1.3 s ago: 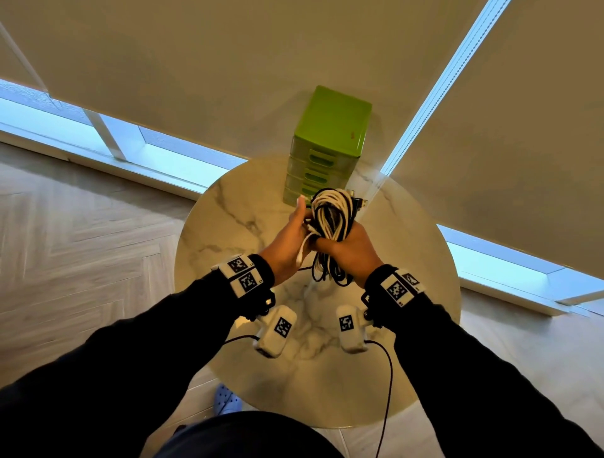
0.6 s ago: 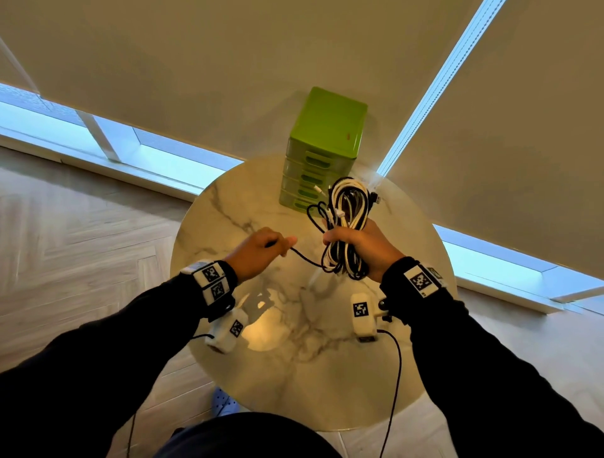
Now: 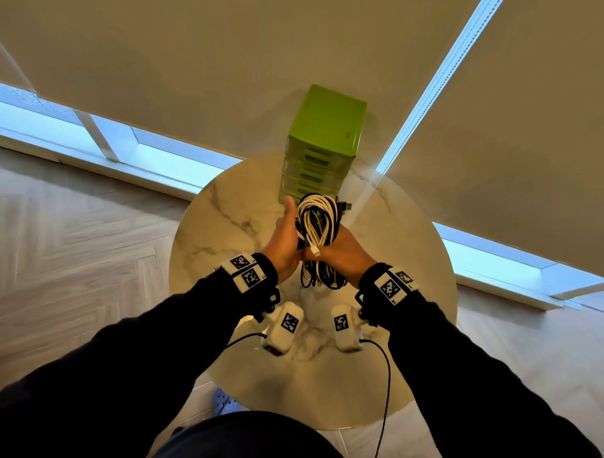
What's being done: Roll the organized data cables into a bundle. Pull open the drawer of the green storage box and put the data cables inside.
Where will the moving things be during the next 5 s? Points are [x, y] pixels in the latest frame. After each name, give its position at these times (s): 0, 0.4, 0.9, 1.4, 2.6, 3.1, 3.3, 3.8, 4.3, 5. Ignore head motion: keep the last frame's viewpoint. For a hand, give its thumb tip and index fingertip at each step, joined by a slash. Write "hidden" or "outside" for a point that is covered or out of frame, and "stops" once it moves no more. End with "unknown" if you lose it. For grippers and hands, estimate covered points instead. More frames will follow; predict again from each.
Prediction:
bundle of black and white data cables: [320, 239] [320, 241] [319, 238] [321, 237] [346, 235] [335, 256] [329, 254] [302, 228] [291, 223] [298, 224]
translucent drawer with green handle: [293, 199] [293, 199] [293, 199] [293, 199] [303, 204] [294, 230] [291, 234] stops
left hand: [297, 194]/[310, 213] [326, 242]/[322, 225] [296, 210]/[310, 222] [295, 210]/[313, 220] [300, 205]/[308, 208] [285, 254]/[296, 258] [283, 262]/[292, 269] [273, 243]/[271, 222] [268, 242]/[271, 223] [301, 217]/[306, 206]
right hand: [298, 253]/[300, 221] [305, 253]/[299, 233] [294, 243]/[297, 221] [299, 247]/[297, 228] [331, 240]/[333, 229] [317, 261]/[320, 250] [312, 260]/[314, 249] [288, 234]/[293, 232] [274, 215]/[289, 219] [287, 230]/[310, 224]

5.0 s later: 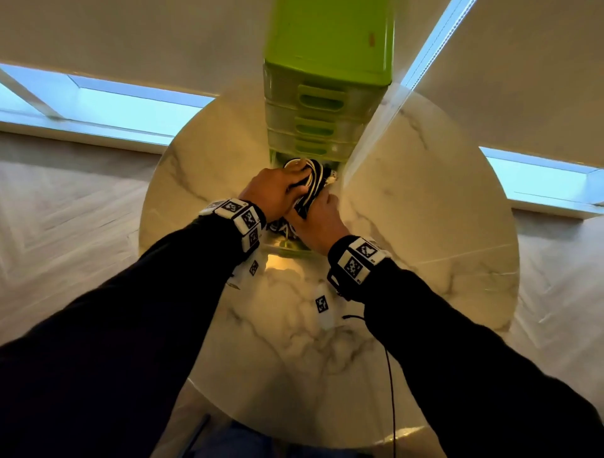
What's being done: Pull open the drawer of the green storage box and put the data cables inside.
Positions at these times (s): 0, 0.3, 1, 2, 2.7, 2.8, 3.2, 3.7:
bundle of black and white data cables: [302, 196] [299, 197] [294, 197] [304, 194] [304, 177] [304, 175] [305, 169] [287, 156]
translucent drawer with green handle: [297, 213] [297, 213] [297, 213] [301, 206] [303, 188] [302, 188] [303, 179] [304, 163]
left hand: [305, 186]/[310, 168] [307, 185]/[315, 167] [282, 201]/[286, 197] [291, 180]/[273, 149] [293, 156]/[273, 112] [293, 148]/[272, 110] [298, 147]/[272, 107] [291, 146]/[272, 108]
right hand: [288, 209]/[319, 191] [291, 211]/[314, 173] [286, 206]/[308, 172] [280, 256]/[284, 203] [283, 232]/[283, 182] [283, 231]/[283, 181] [286, 218]/[286, 177] [309, 175]/[300, 163]

